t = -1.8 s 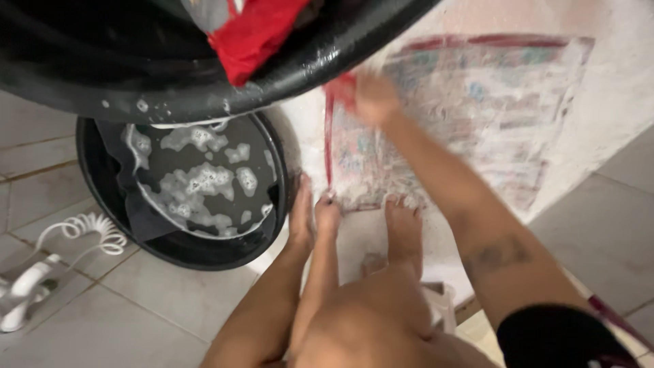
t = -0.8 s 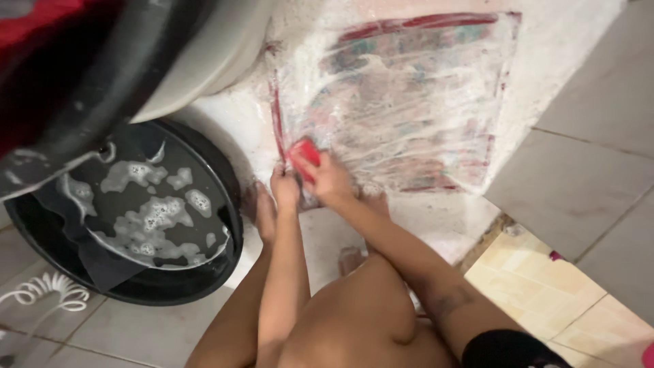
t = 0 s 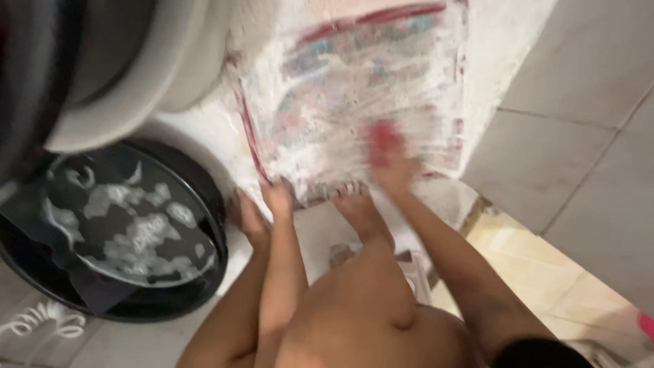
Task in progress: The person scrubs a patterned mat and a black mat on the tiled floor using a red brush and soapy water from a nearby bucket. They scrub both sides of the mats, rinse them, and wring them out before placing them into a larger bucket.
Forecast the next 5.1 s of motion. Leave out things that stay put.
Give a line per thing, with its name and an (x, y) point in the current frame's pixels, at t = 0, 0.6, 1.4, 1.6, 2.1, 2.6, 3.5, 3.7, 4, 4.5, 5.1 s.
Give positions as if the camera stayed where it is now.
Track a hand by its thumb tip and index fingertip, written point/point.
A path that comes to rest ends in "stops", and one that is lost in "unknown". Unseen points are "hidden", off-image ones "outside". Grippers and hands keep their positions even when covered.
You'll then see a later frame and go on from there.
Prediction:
red scrub brush: (383, 143) (334, 153) (373, 133) (430, 118) (455, 105) (432, 102) (441, 133) (455, 132) (553, 75) (398, 80) (432, 145)
red-edged mat with black and patterned sides: (353, 104) (345, 84) (348, 78) (349, 80) (350, 78) (349, 82) (350, 76) (350, 102) (358, 171) (354, 90) (354, 90)
left hand: (278, 179)/(272, 174) (284, 174)/(276, 168) (278, 177)/(272, 169) (283, 180)/(280, 173) (280, 176)/(280, 171) (281, 175)/(282, 175) (338, 162)/(346, 154) (361, 182)/(374, 173) (257, 222)/(283, 225) (246, 157)/(251, 155) (282, 162)/(277, 155)
right hand: (367, 154)/(375, 137) (326, 173)/(324, 150) (368, 152)/(360, 135) (403, 131)/(417, 104) (423, 125)/(437, 103) (408, 120)/(419, 99) (455, 131)/(429, 124) (476, 122)/(453, 111) (572, 68)/(546, 34) (390, 72)/(400, 64) (417, 149)/(435, 128)

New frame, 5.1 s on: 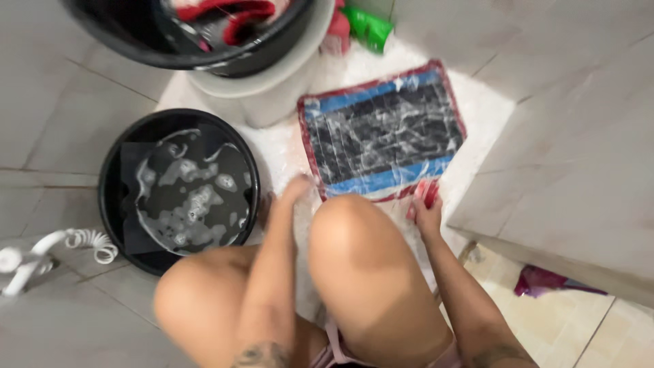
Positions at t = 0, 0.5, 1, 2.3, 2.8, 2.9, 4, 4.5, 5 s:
red scrub brush: (425, 196) outside (402, 72) (332, 136) (325, 134) (319, 132) (320, 127) (346, 149) (442, 139)
red-edged mat with black and patterned sides: (381, 135) (381, 135) (381, 135) (387, 143) (379, 147) (378, 149) (378, 143) (382, 142) (376, 145)
left hand: (321, 183)/(317, 181) (274, 154)/(272, 138) (293, 192)/(296, 192) (310, 135)/(304, 139) (290, 149)/(292, 144) (286, 151)/(290, 145) (287, 151)/(291, 147) (295, 157)/(293, 150) (297, 190)/(300, 184)
right hand: (414, 195)/(429, 188) (510, 28)/outside (395, 81)/(401, 60) (340, 152)/(349, 143) (333, 139)/(340, 134) (321, 143)/(323, 131) (328, 134)/(334, 131) (332, 163)/(351, 148) (389, 156)/(406, 143)

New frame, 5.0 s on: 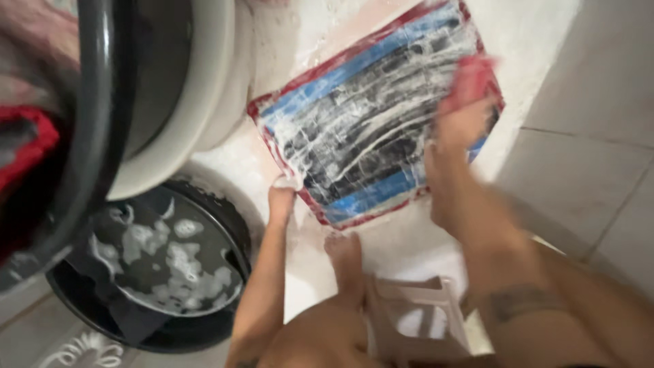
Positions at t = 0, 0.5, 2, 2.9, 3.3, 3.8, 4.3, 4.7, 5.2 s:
red scrub brush: (470, 82) (504, 69) (285, 164) (285, 182) (304, 160) (322, 183) (357, 174) (439, 147) (442, 151)
red-edged mat with black and patterned sides: (373, 118) (379, 120) (381, 110) (384, 101) (385, 110) (382, 115) (380, 125) (375, 131) (366, 133)
left hand: (290, 189)/(291, 178) (294, 193)/(297, 193) (312, 205)/(314, 197) (314, 198)/(314, 193) (314, 196)/(311, 188) (310, 192)/(303, 186) (312, 194)/(309, 185) (280, 193)/(288, 197) (275, 196)/(281, 206)
right hand: (394, 125)/(415, 100) (414, 123)/(427, 96) (282, 169)/(284, 161) (296, 184)/(282, 170) (314, 173)/(298, 157) (325, 205)/(318, 176) (350, 189)/(361, 168) (402, 166)/(420, 154) (411, 171)/(439, 149)

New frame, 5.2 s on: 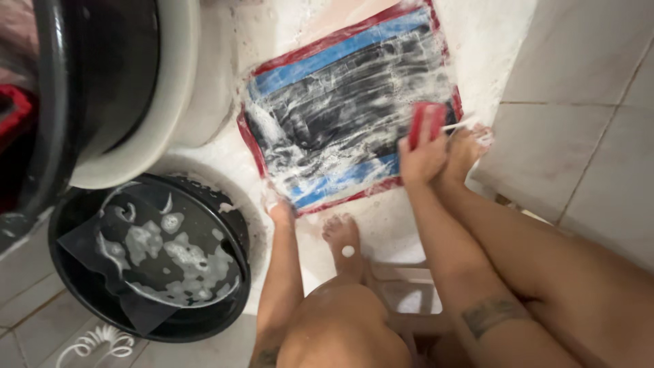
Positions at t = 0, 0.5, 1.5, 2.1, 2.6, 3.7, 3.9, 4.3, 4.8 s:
red scrub brush: (426, 124) (399, 118) (293, 105) (425, 100) (394, 96) (407, 96) (396, 124) (425, 96) (392, 128)
red-edged mat with black and patterned sides: (349, 110) (336, 115) (288, 149) (307, 124) (308, 128) (311, 122) (313, 123) (316, 126) (318, 127)
left hand: (269, 182)/(276, 191) (277, 187)/(275, 186) (253, 195)/(253, 196) (272, 191)/(254, 182) (338, 175)/(333, 131) (338, 172)/(330, 127) (340, 171)/(332, 127) (344, 174)/(335, 130) (344, 177)/(337, 130)
right hand: (398, 146)/(422, 122) (381, 140)/(415, 115) (305, 134)/(311, 89) (403, 111)/(436, 99) (375, 117)/(389, 88) (381, 120)/(406, 96) (379, 137)/(400, 112) (405, 101)/(433, 81) (385, 127)/(414, 114)

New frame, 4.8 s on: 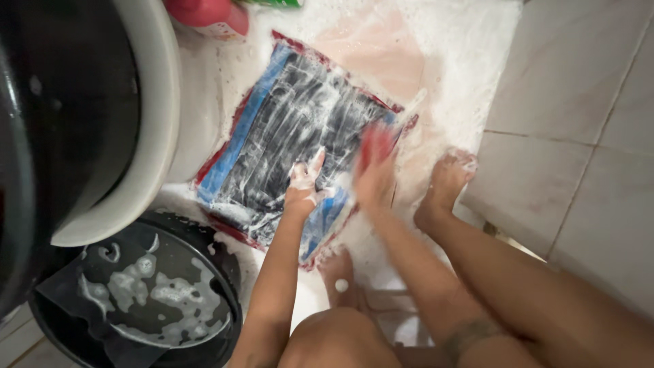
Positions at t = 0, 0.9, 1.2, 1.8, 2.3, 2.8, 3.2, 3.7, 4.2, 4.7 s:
red scrub brush: (375, 146) (353, 89) (350, 107) (386, 83) (313, 79) (268, 73) (222, 117) (201, 126) (202, 108) (205, 78)
red-edged mat with black and patterned sides: (300, 149) (301, 150) (300, 145) (303, 158) (303, 157) (308, 160) (305, 165) (305, 158) stops
left hand: (331, 196)/(320, 151) (330, 198)/(321, 153) (333, 199)/(326, 154) (306, 176)/(252, 139) (307, 184)/(254, 141) (308, 185)/(255, 142) (307, 186)/(255, 145) (307, 184)/(256, 146) (307, 181)/(255, 144) (305, 181)/(252, 140)
right hand: (368, 146)/(397, 131) (354, 108)/(373, 64) (358, 119)/(377, 72) (389, 100)/(416, 74) (352, 110)/(361, 75) (331, 107)/(324, 77) (292, 141)/(268, 113) (262, 152)/(243, 122) (258, 133)/(261, 111) (289, 110)/(294, 78)

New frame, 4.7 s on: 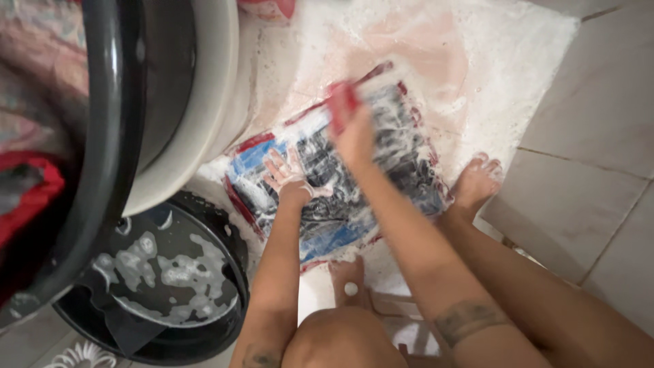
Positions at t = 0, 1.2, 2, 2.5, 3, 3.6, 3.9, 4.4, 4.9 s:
red scrub brush: (342, 105) (464, 108) outside stops
red-edged mat with black and patterned sides: (335, 168) (337, 170) (322, 182) (291, 286) (327, 349) (311, 331) (342, 281) (471, 110) (438, 220)
left hand: (332, 193)/(286, 144) (330, 198)/(285, 150) (321, 239)/(301, 211) (241, 277)/(86, 144) (331, 294)/(266, 147) (300, 290)/(229, 153) (251, 208)/(204, 163) outside (408, 51)/(416, 21)
right hand: (332, 122)/(344, 93) (431, 106)/(457, 72) (379, 147)/(385, 137) outside/(199, 329) outside outside unknown

